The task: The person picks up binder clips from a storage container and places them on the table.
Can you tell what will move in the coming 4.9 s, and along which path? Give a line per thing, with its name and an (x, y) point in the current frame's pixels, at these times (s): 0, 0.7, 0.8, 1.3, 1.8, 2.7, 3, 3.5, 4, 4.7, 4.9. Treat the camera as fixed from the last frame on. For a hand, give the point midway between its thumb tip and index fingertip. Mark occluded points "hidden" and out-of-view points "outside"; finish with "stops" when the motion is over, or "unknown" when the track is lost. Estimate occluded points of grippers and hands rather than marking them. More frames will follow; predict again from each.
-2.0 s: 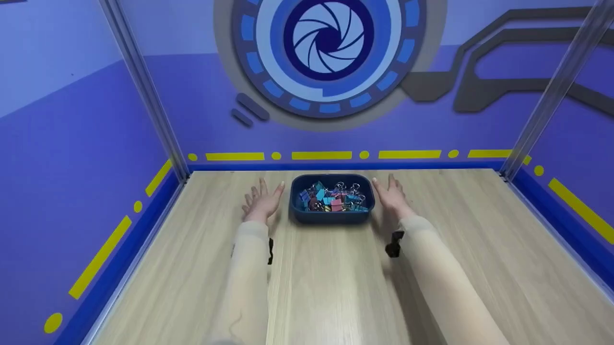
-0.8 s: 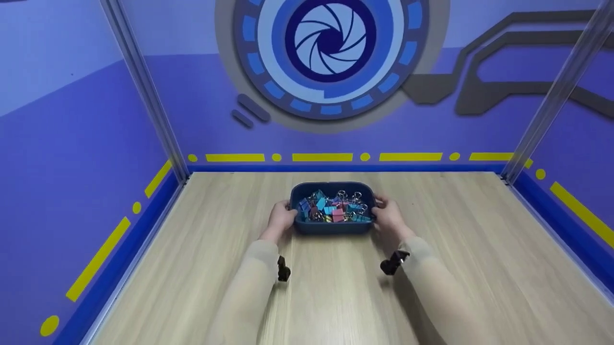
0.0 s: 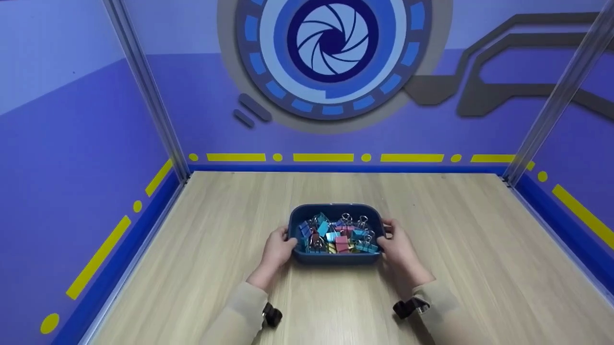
dark blue storage container: (336, 234) (336, 247) stops
left hand: (297, 235) (296, 250) (296, 250) (295, 247) (292, 240) stops
right hand: (383, 232) (386, 246) (387, 247) (387, 247) (387, 248) (387, 243) (376, 240) (359, 259) (356, 263) (352, 260) (352, 261)

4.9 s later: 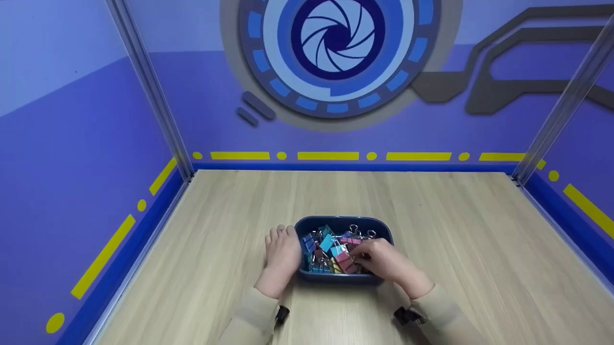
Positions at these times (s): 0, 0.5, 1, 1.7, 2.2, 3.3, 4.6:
pink binder clip: (346, 262) (343, 254) (359, 228) (397, 211) (389, 213) stops
right hand: (356, 262) (355, 252) (374, 230) (410, 213) (401, 212) (398, 214) (379, 265)

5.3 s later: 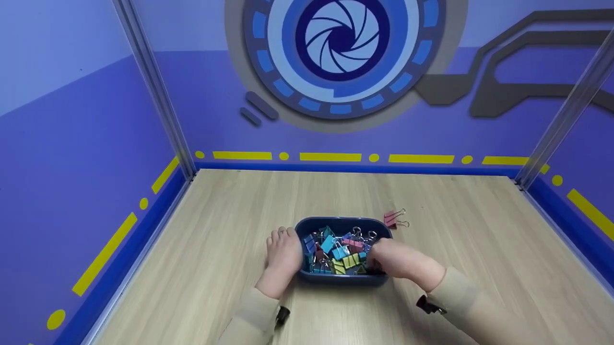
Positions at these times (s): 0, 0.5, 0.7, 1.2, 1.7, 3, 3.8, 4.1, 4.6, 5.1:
teal binder clip: (365, 256) (369, 261) (369, 258) (367, 252) (387, 229) (415, 219) stops
right hand: (381, 267) (377, 260) (375, 256) (377, 251) (397, 229) (424, 218) (422, 216) (422, 207) (393, 222) (384, 253)

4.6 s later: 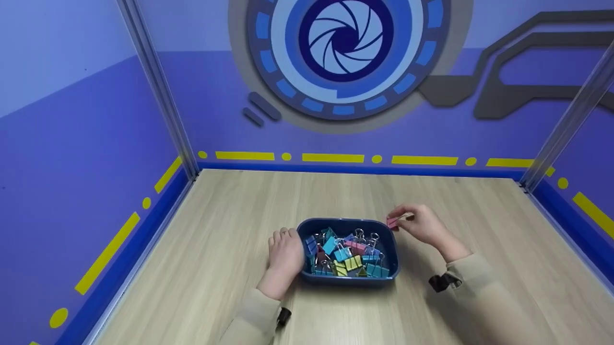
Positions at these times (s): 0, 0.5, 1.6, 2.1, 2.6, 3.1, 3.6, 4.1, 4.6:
teal binder clip: (378, 271) (378, 271) (374, 270) (376, 266) (372, 258) (372, 243) (391, 228) (426, 214) (447, 218)
right hand: (396, 224) (386, 255) (381, 266) (383, 261) (381, 254) (384, 241) (402, 227) (438, 214) (458, 217)

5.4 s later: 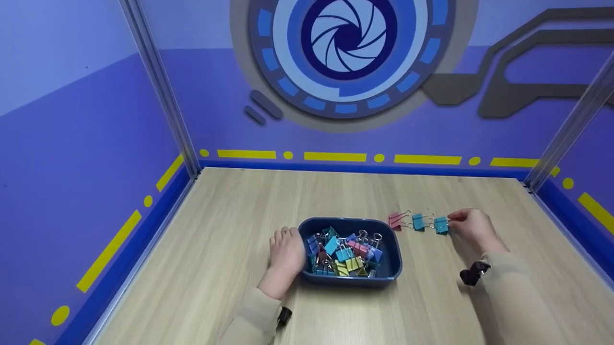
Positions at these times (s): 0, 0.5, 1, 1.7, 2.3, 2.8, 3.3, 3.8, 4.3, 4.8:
blue binder clip: (375, 254) (375, 254) (375, 254) (375, 254) (375, 254) (374, 250) (377, 242) (383, 234) (405, 224) (441, 213)
right hand: (451, 224) (450, 222) (438, 209) (389, 225) (379, 244) (378, 247) (382, 238) (392, 230) (418, 221) (455, 211)

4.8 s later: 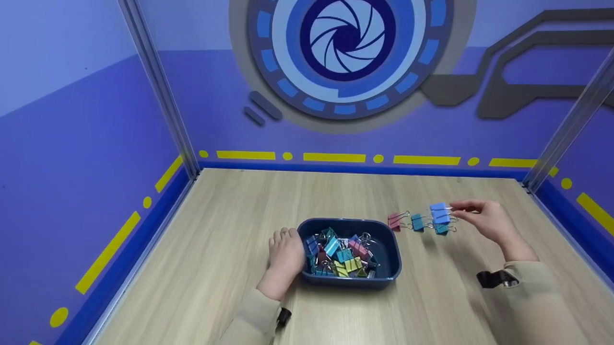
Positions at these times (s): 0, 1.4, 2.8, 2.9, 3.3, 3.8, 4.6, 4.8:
blue binder clip: (439, 214) (463, 229) stops
right hand: (454, 212) (474, 228) (382, 225) (375, 230) (358, 244) (358, 251) (367, 241) (369, 238)

